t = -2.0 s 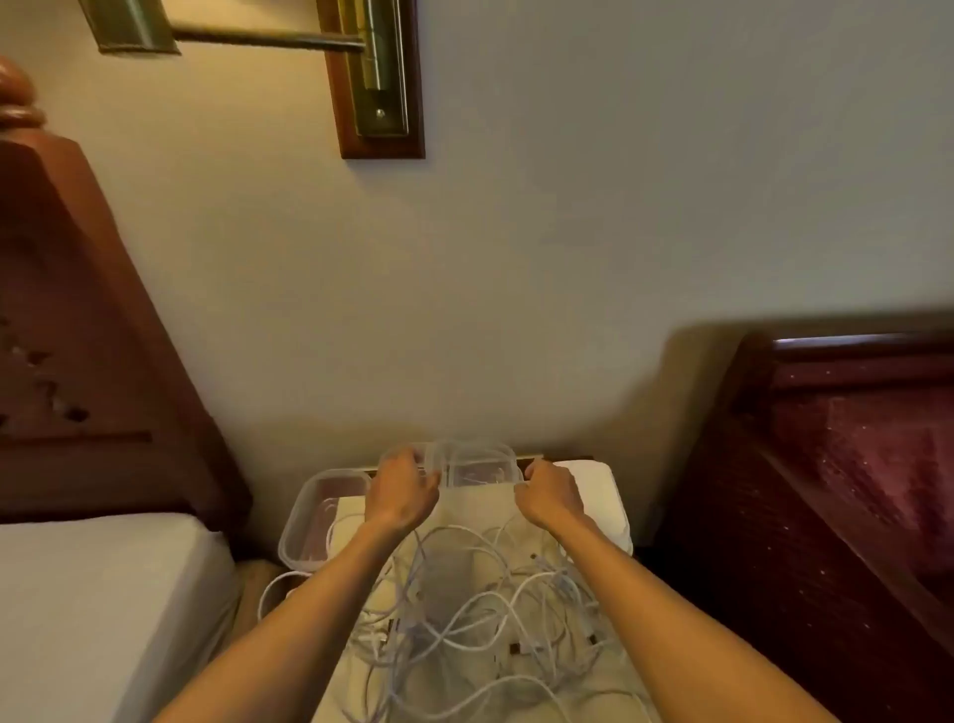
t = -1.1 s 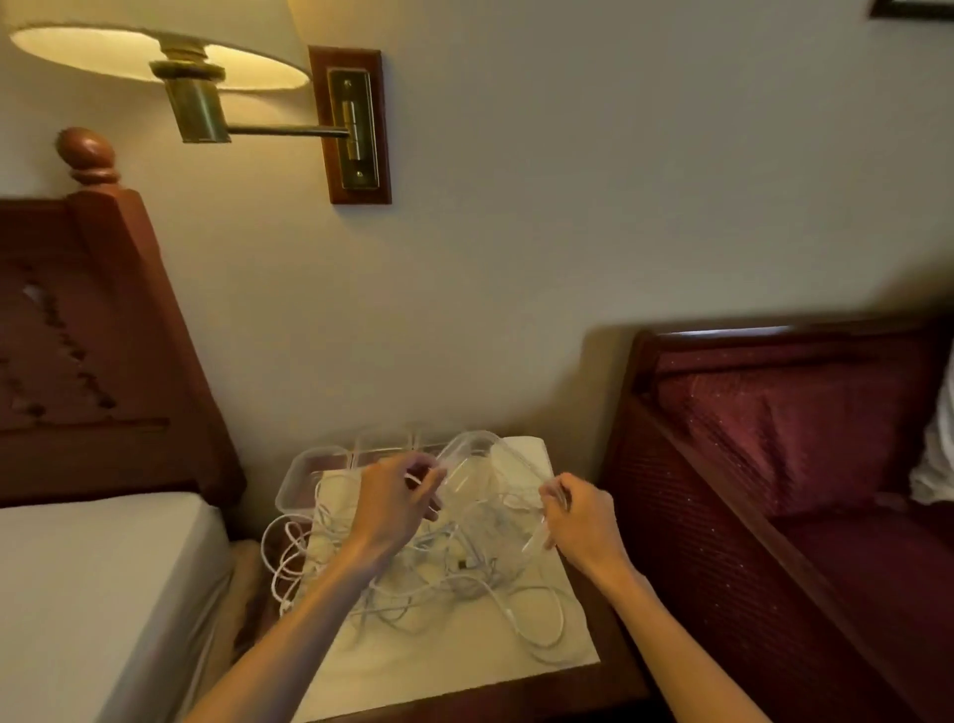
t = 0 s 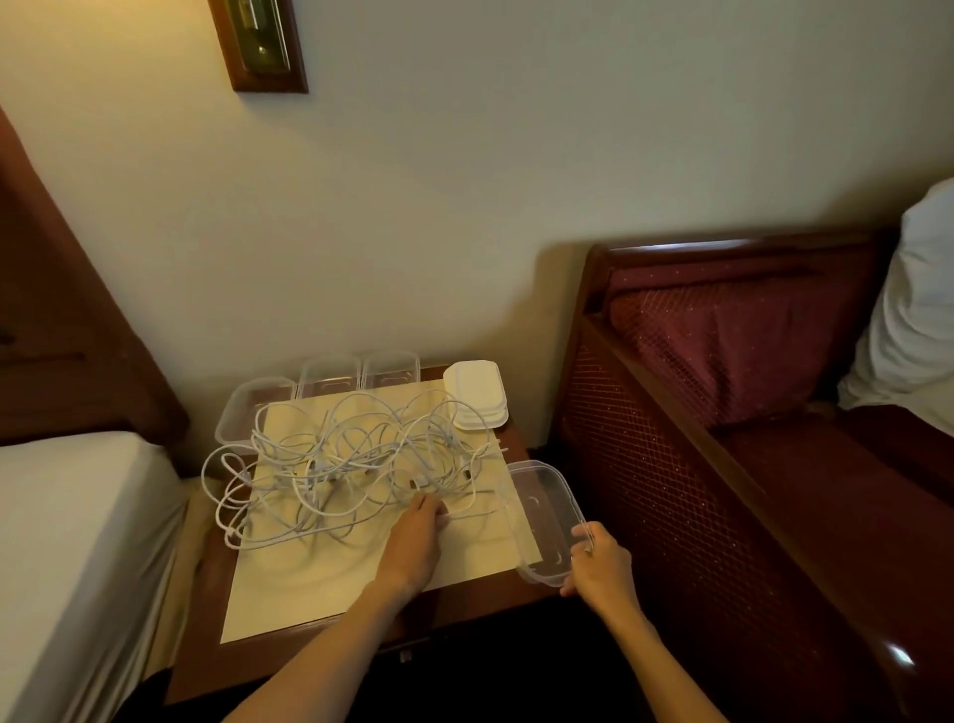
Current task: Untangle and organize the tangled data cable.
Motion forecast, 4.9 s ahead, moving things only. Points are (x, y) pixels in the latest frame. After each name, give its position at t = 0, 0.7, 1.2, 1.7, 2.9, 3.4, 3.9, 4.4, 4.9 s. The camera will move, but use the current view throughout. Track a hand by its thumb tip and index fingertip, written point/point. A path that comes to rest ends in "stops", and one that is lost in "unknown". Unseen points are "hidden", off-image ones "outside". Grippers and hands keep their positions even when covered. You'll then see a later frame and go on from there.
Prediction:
transparent plastic box: (543, 519) (526, 534) (485, 521) stops
light grey data cable: hidden hidden hidden (427, 405) (267, 133) (257, 154) (285, 101) (136, 262) (232, 218)
left hand: (443, 516)/(445, 521) (435, 487)/(437, 496) (429, 481)/(428, 488) (392, 416)/(402, 416) (190, 101)/(216, 130) (191, 135)/(212, 165) (218, 145)/(238, 179) (29, 149)/(59, 134) (193, 210)/(228, 221)
right hand: (589, 548)/(573, 529) (566, 548)/(572, 541) (491, 477)/(487, 463) (451, 375)/(449, 386) (342, 162)/(326, 204) (316, 169)/(326, 188) (371, 135)/(382, 93) (234, 324)/(207, 376) (238, 193)/(241, 252)

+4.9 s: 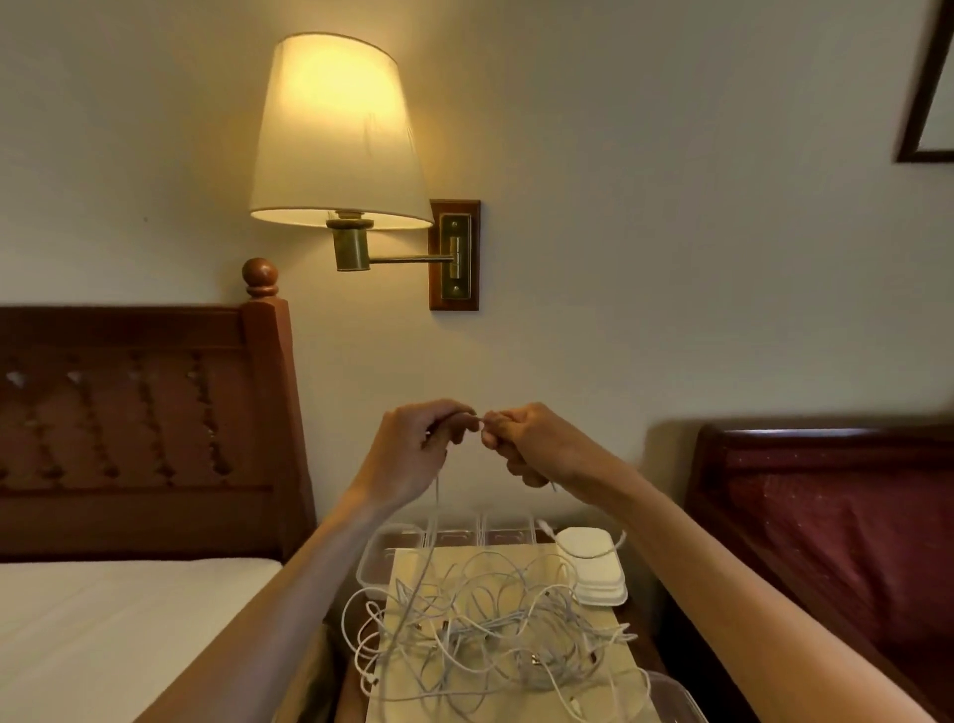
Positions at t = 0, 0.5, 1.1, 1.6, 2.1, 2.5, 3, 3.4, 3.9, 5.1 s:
light grey data cable: (480, 420) (517, 426) (484, 410) (563, 434) (534, 405) (527, 405) (572, 359) (545, 398) (531, 402) (551, 364)
left hand: (454, 413)/(472, 421) (502, 438)/(522, 406) (403, 406)/(416, 412) (557, 497)/(515, 528) (528, 345)/(527, 362) (519, 343)/(535, 375) (542, 499)/(509, 537) (525, 368)/(512, 391) (496, 350)/(497, 383) (512, 518)/(489, 545)
right hand: (488, 406)/(490, 446) (524, 414)/(530, 452) (570, 417)/(579, 439) (551, 366)/(525, 393) (548, 364)/(524, 394) (543, 354)/(545, 377) (576, 309)/(568, 327) (533, 354)/(510, 399) (545, 357)/(553, 374) (559, 317)/(547, 337)

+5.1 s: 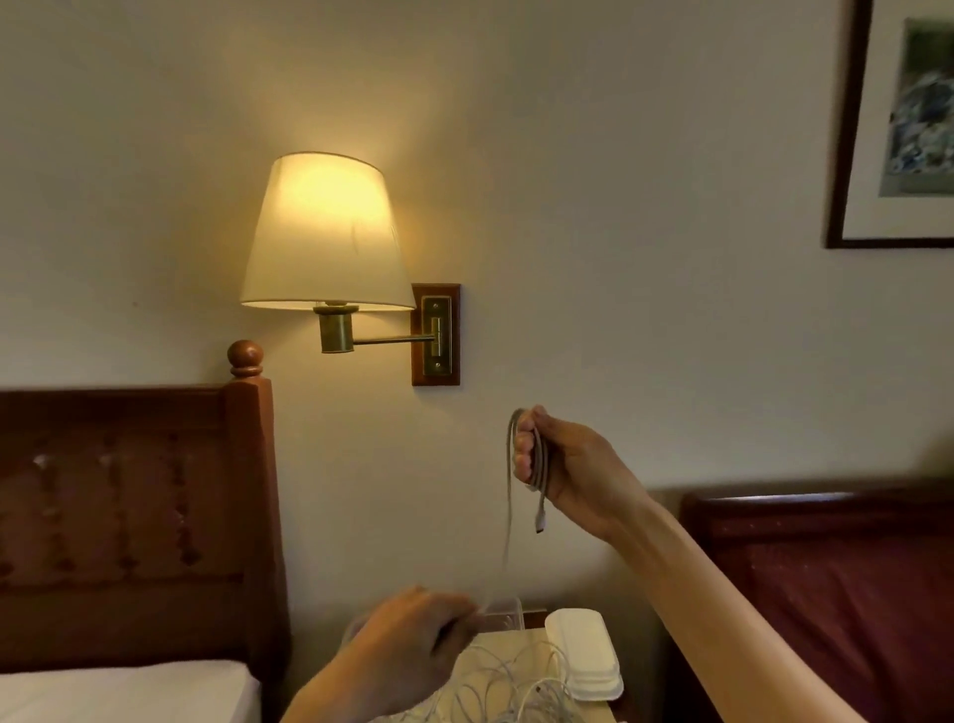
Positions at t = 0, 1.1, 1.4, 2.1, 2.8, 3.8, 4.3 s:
light grey data cable: (526, 452) (506, 489) (503, 482) (483, 473) (486, 476) (490, 490) (503, 497)
left hand: (493, 614)/(471, 646) (487, 440)/(484, 490) (491, 431)/(494, 480) (461, 429)/(462, 479) (462, 434)/(468, 485) (461, 450)/(455, 494) (468, 467)/(478, 508)
right hand: (532, 406)/(521, 427) (512, 439)/(513, 481) (513, 433)/(496, 474) (533, 470)/(526, 463) (497, 484)/(502, 472) (512, 467)/(488, 499) (529, 458)/(516, 476)

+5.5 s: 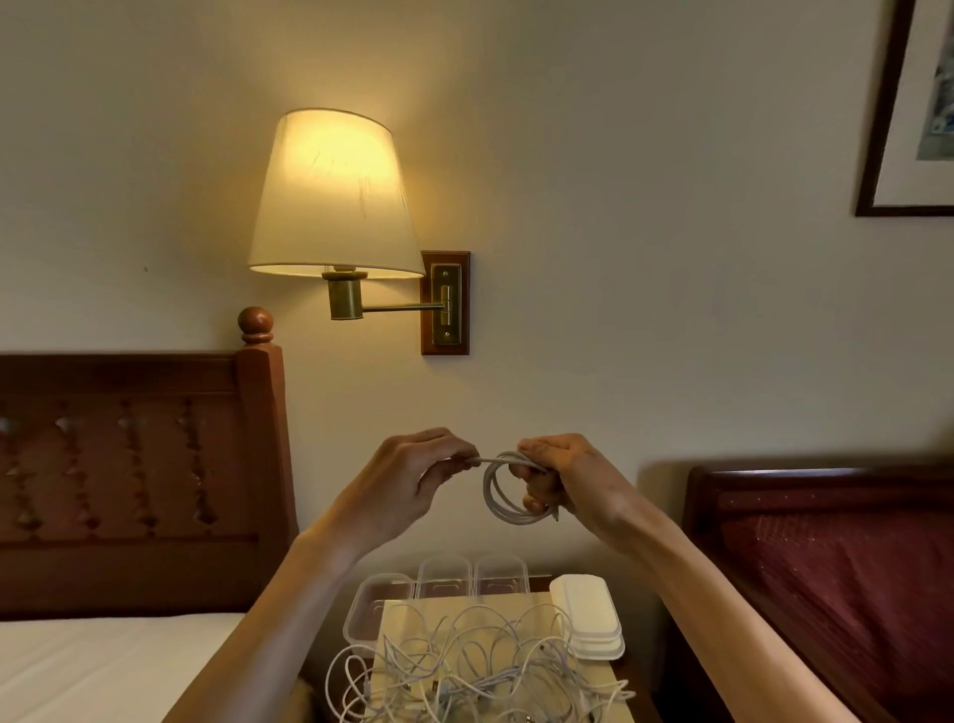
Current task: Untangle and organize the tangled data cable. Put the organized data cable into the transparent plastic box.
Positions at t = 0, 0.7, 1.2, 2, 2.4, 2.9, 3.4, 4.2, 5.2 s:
light grey data cable: (514, 487) (494, 467) (494, 452) (494, 463) (501, 525) (639, 719) outside outside hidden
left hand: (459, 462)/(481, 451) (469, 433)/(478, 424) (491, 443)/(511, 436) (457, 477)/(454, 530) (472, 531)/(497, 530) outside outside outside (516, 707)/(527, 689)
right hand: (522, 439)/(517, 484) (514, 423)/(502, 456) (515, 407)/(496, 445) (515, 423)/(504, 444) (516, 497)/(493, 509) outside outside outside (595, 698)/(588, 696)

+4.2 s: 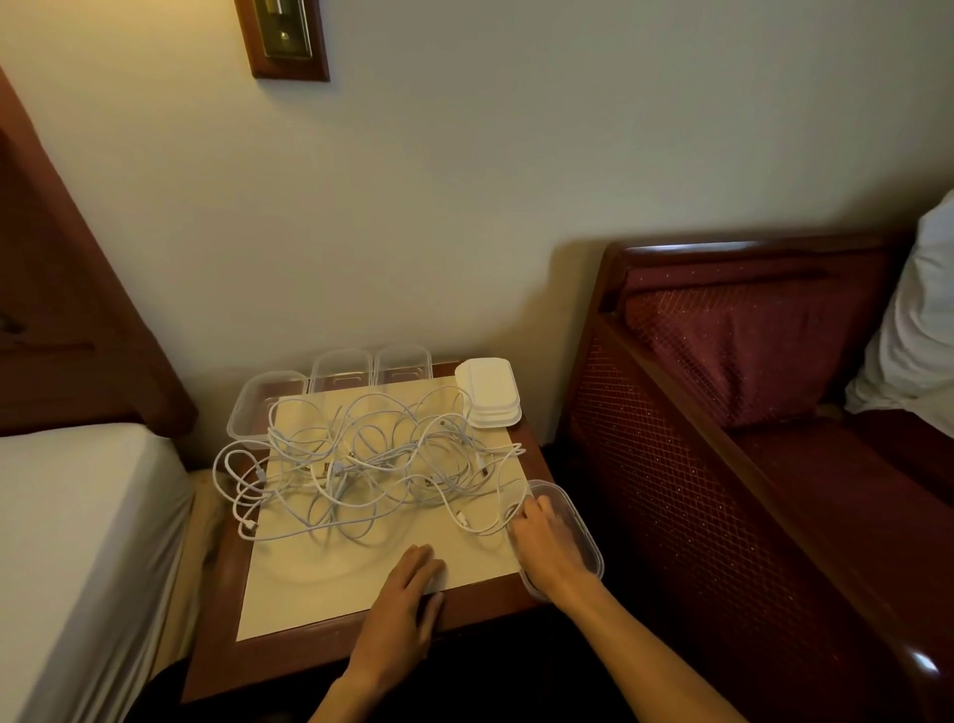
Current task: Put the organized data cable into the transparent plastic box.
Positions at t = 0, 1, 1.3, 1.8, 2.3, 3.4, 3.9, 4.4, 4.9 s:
light grey data cable: (534, 529) hidden hidden (517, 520) stops
white data cable: hidden (448, 479) (439, 427) (382, 353) (379, 297) (302, 261) (266, 214) (288, 266) (265, 242)
left hand: (442, 590)/(443, 554) (406, 476)/(417, 460) (384, 446)/(392, 460) (371, 402)/(370, 378) (288, 287)/(302, 292) (154, 265)/(174, 218) (164, 91)/(205, 112) (234, 262)/(229, 187) (144, 116)/(192, 147)
right hand: (522, 526)/(513, 521) (485, 460)/(479, 459) (456, 418)/(456, 421) (400, 333)/(389, 346) (435, 338)/(433, 366) (384, 261)/(366, 287) (333, 333)/(326, 360) (343, 287)/(325, 307) (335, 357)/(324, 377)

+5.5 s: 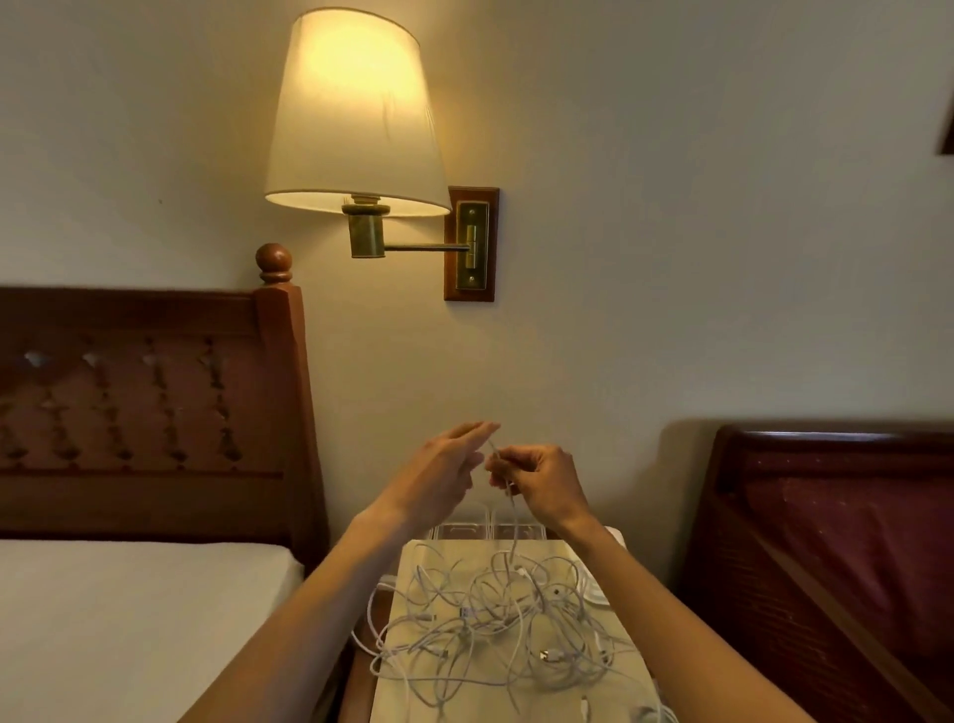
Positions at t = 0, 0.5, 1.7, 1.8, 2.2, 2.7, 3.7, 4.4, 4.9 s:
white data cable: (496, 455) (491, 427) (564, 425) (558, 408) (539, 355) (561, 292) (538, 355) (573, 356) (541, 377)
left hand: (474, 453)/(498, 422) (435, 403)/(443, 408) (550, 413)/(521, 447) (543, 380)/(518, 413) (522, 285)/(512, 316) (485, 318)/(481, 361) (517, 300)/(514, 326) (565, 472)/(523, 498) (536, 332)/(511, 353)
right hand: (492, 462)/(485, 462) (514, 493)/(500, 487) (545, 381)/(522, 407) (549, 374)/(523, 402) (558, 320)/(533, 342) (589, 262)/(598, 262) (554, 319)/(526, 355) (579, 306)/(564, 327) (543, 334)/(523, 377)

